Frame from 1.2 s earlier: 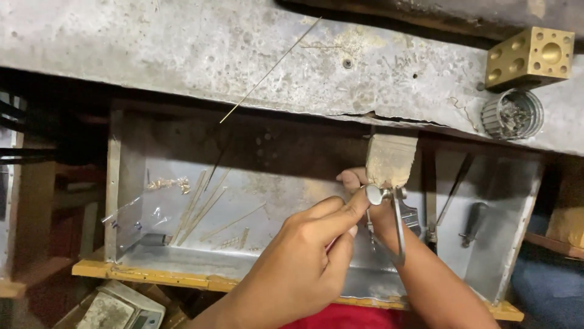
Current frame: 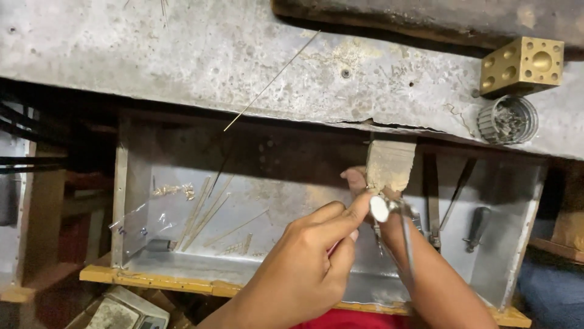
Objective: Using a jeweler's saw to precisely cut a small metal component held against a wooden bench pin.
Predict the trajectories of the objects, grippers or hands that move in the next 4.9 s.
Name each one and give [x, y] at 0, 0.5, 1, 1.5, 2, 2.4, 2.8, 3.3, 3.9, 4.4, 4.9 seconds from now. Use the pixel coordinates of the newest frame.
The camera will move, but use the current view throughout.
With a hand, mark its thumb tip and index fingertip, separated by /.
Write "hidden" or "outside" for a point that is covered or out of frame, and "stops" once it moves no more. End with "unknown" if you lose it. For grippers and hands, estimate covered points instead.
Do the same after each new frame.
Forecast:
jeweler's saw: [400, 232] [405, 238] [387, 220] [394, 229] [400, 240] [387, 216] [390, 219] [385, 214] [396, 220] [403, 210] [395, 212]
small red-handled pliers gripping a metal piece: [332, 247] [331, 244] [330, 244] [330, 247] [330, 244] [331, 247] [331, 248] [332, 246] [320, 196] hidden hidden
left hand: [347, 236]/[378, 198] [347, 235]/[377, 192] [346, 235]/[377, 205] [345, 237]/[376, 197] [344, 237]/[376, 197] [348, 236]/[377, 200] [345, 238]/[378, 203] [347, 238]/[377, 206] [316, 218]/[327, 175] [337, 243]/[365, 204] [347, 238]/[375, 198]
right hand: [347, 172]/[344, 178] [350, 168]/[350, 177] [344, 178]/[338, 181] [345, 176]/[342, 179] [350, 171]/[343, 178] [342, 173]/[340, 180] [345, 169]/[342, 177] [344, 177]/[339, 181] [344, 177]/[338, 181] [345, 178]/[346, 190] [346, 179]/[340, 185]

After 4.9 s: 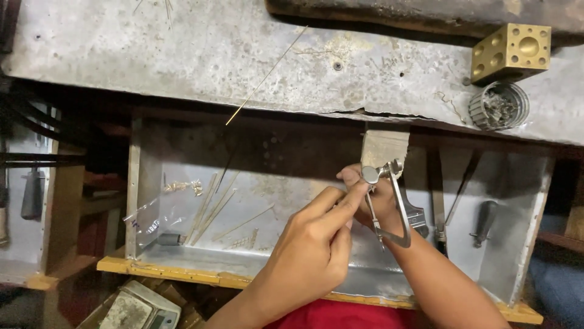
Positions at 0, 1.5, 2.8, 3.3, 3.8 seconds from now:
jeweler's saw: [395, 203] [424, 218] [417, 219] [408, 216] [432, 224]
left hand: [343, 223]/[369, 183] [367, 224]/[389, 180] [364, 223]/[389, 182] [360, 224]/[388, 185] [362, 221]/[388, 178]
right hand: [347, 172]/[342, 178] [383, 178]/[359, 173] [381, 168]/[360, 164] [361, 174]/[351, 172] [384, 164]/[364, 159]

